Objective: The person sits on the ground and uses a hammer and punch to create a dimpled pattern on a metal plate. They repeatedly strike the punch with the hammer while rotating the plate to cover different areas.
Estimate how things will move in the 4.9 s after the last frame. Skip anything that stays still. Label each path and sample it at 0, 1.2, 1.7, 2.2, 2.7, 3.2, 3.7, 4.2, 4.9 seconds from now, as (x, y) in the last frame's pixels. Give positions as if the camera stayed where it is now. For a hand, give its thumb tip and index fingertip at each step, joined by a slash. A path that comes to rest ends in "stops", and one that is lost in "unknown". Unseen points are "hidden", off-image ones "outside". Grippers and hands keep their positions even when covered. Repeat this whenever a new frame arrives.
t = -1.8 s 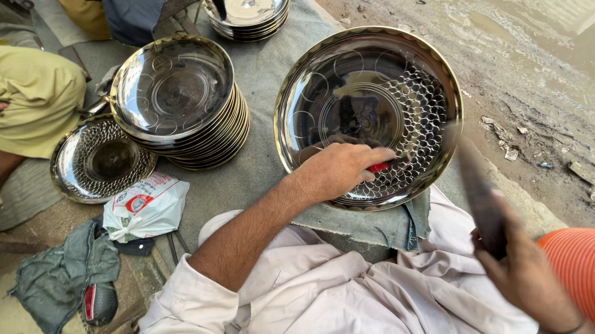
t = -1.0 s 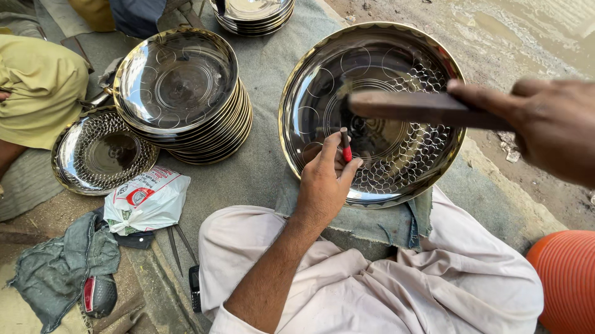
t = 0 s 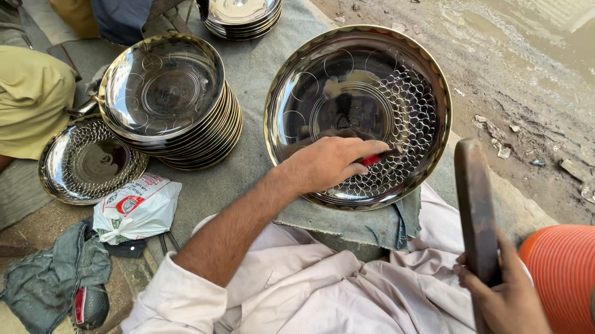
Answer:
round steel plate with partial dimple pattern: (358, 118) (358, 118) (358, 118) (358, 118) (358, 118) (358, 118) (350, 126) (374, 119) (374, 119)
long dark wooden mallet stick: (481, 246) (446, 94) (470, 113) (521, 173) (491, 155) (458, 234) (418, 167) (468, 213) (445, 268)
small metal punch with red grip: (374, 159) (325, 145) (332, 135) (372, 152) (352, 142) (369, 165) (311, 168) (307, 183) (398, 161)
left hand: (368, 171)/(389, 144) (339, 153)/(322, 133) (345, 145)/(333, 123) (361, 166)/(383, 139) (354, 160)/(353, 128) (359, 173)/(384, 154) (319, 181)/(313, 154) (317, 192)/(308, 164) (391, 171)/(419, 152)
right hand: (464, 274)/(490, 231) (469, 94)/(421, 73) (484, 130)/(436, 83) (479, 211)/(521, 165) (513, 188)/(487, 135) (437, 255)/(472, 216) (397, 198)/(433, 158) (446, 223)/(458, 206) (423, 288)/(458, 254)

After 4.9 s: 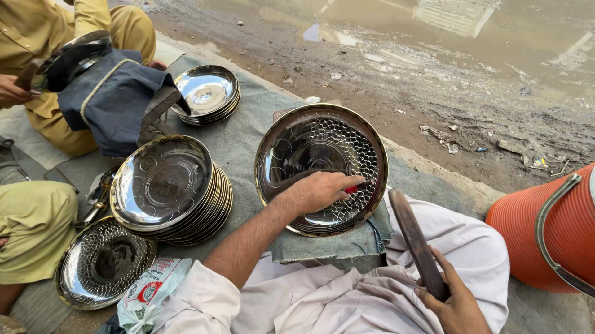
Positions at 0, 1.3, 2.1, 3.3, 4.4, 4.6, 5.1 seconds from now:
long dark wooden mallet stick: (426, 267) (406, 160) (420, 266) (384, 150) (435, 246) (427, 204) (370, 147)
small metal punch with red grip: (351, 189) (327, 176) (358, 197) (314, 181) (351, 200) (339, 188) (307, 186)
left hand: (349, 199)/(365, 177) (336, 184)/(328, 166) (351, 201)/(374, 195) (324, 187)/(310, 171) (343, 209)/(364, 191) (340, 199)/(348, 173) (317, 193)/(302, 176)
right hand: (414, 291)/(432, 251) (419, 170)/(380, 135) (418, 293)/(430, 249) (399, 165)/(357, 127) (425, 267)/(442, 224) (427, 233)/(432, 183) (387, 158)/(346, 129)

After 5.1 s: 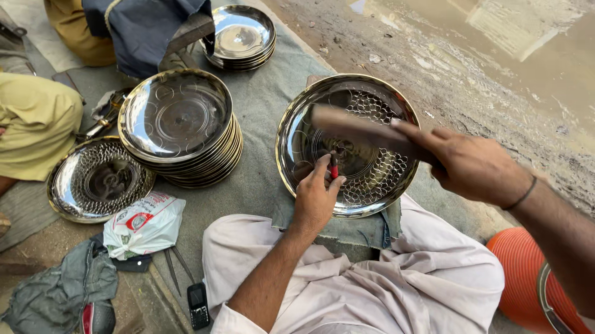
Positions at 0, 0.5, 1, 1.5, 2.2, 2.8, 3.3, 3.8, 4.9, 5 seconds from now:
long dark wooden mallet stick: (418, 148) (451, 168) (454, 200) (449, 260) (422, 160) (456, 179) (455, 203) (424, 271) (447, 187) (444, 184)
small metal punch with red grip: (334, 169) (347, 171) (358, 176) (363, 194) (333, 175) (350, 172) (363, 183) (364, 206) (354, 177) (355, 179)
left hand: (343, 179)/(331, 157) (354, 183)/(349, 153) (361, 189)/(370, 159) (356, 208)/(380, 188) (343, 187)/(330, 166) (353, 185)/(350, 154) (362, 198)/(377, 170) (352, 218)/(381, 205) (352, 193)/(362, 160) (353, 195)/(361, 162)
right hand: (432, 164)/(399, 121) (449, 165)/(417, 141) (445, 224)/(462, 176) (433, 278)/(459, 239) (438, 176)/(405, 137) (454, 193)/(437, 145) (437, 227)/(450, 182) (418, 291)/(441, 256) (443, 203)/(435, 152) (439, 208)/(440, 161)

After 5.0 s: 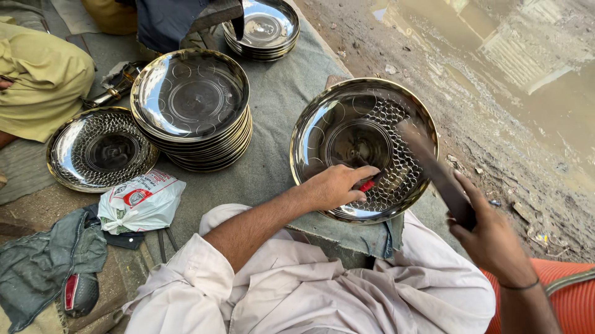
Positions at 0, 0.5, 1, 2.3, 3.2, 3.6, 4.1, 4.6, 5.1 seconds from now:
round steel plate with partial dimple pattern: (363, 150) (363, 150) (363, 150) (363, 150) (363, 150) (379, 157) (375, 152) stops
long dark wooden mallet stick: (457, 202) (448, 262) (429, 307) outside (476, 238) (431, 196) (448, 212) (451, 189) (438, 202)
small metal punch with red grip: (368, 185) (375, 199) (370, 216) (335, 186) (322, 179) (325, 171) (366, 169) (370, 177) (376, 181)
left hand: (364, 200)/(376, 168) (365, 213)/(393, 191) (356, 224)/(389, 220) (345, 195)/(338, 176) (333, 190)/(326, 168) (334, 182)/(327, 157) (368, 182)/(371, 155) (371, 191)/(373, 163) (377, 194)/(383, 162)
right hand: (448, 226)/(456, 178) (426, 277)/(455, 243) (409, 314)/(435, 284) outside/(517, 330) (448, 245)/(469, 232) (416, 208)/(439, 182) (425, 222)/(449, 199) (434, 206)/(454, 172) (434, 221)/(432, 177)

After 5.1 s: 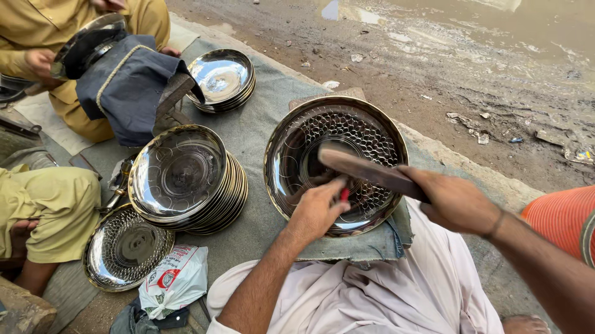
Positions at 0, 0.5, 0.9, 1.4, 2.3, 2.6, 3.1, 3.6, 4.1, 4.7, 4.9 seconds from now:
long dark wooden mallet stick: (414, 187) (447, 228) (415, 179) (414, 168) (452, 213) (421, 159) (399, 149) (442, 187) (475, 201) (445, 165) (456, 179)
small metal punch with red grip: (346, 192) (354, 206) (332, 194) (338, 193) (340, 190) (340, 193) (322, 199) (348, 196) (340, 190) (340, 193) (340, 196)
left hand: (352, 204)/(345, 173) (352, 221)/(360, 193) (343, 203)/(327, 181) (347, 204)/(333, 180) (345, 204)/(336, 179) (344, 207)/(335, 180) (334, 206)/(320, 193) (351, 211)/(349, 181) (343, 209)/(336, 179) stops
right hand: (418, 207)/(398, 166) (441, 251)/(451, 199) (428, 187)/(393, 154) (407, 178)/(380, 156) (443, 240)/(456, 192) (428, 181)/(405, 145) (385, 155)/(343, 142) (446, 211)/(426, 154) (459, 223)/(470, 175) (449, 175)/(406, 142) (455, 194)/(427, 151)

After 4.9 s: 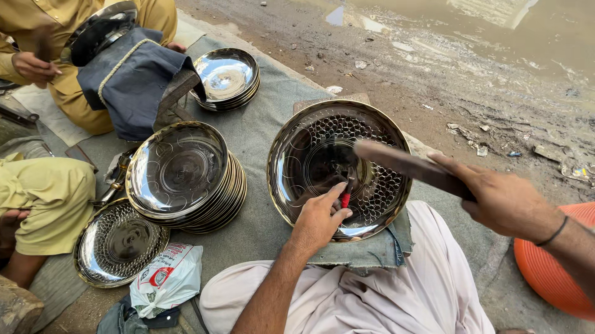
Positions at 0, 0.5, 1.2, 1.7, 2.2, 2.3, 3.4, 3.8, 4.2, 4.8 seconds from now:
long dark wooden mallet stick: (465, 188) (421, 153) (447, 161) (454, 245) (454, 229) (452, 207) (431, 150) (434, 150) (404, 135) (454, 159)
small metal punch with red grip: (346, 198) (331, 196) (342, 195) (367, 212) (343, 195) (345, 195) (339, 198) (332, 201) (331, 203) (348, 197)
left hand: (350, 214)/(343, 182) (341, 208)/(327, 188) (350, 208)/(339, 184) (365, 224)/(377, 198) (352, 208)/(342, 182) (353, 208)/(342, 182) (348, 210)/(337, 192) (345, 208)/(330, 201) (344, 208)/(329, 200) (360, 207)/(344, 187)
right hand: (462, 203)/(436, 158) (418, 167)/(376, 135) (421, 167)/(390, 144) (450, 274)/(452, 219) (446, 251)/(458, 204) (447, 230)/(456, 181) (420, 154)/(377, 147) (420, 149)/(370, 146) (373, 150)/(337, 130) (451, 167)/(403, 135)

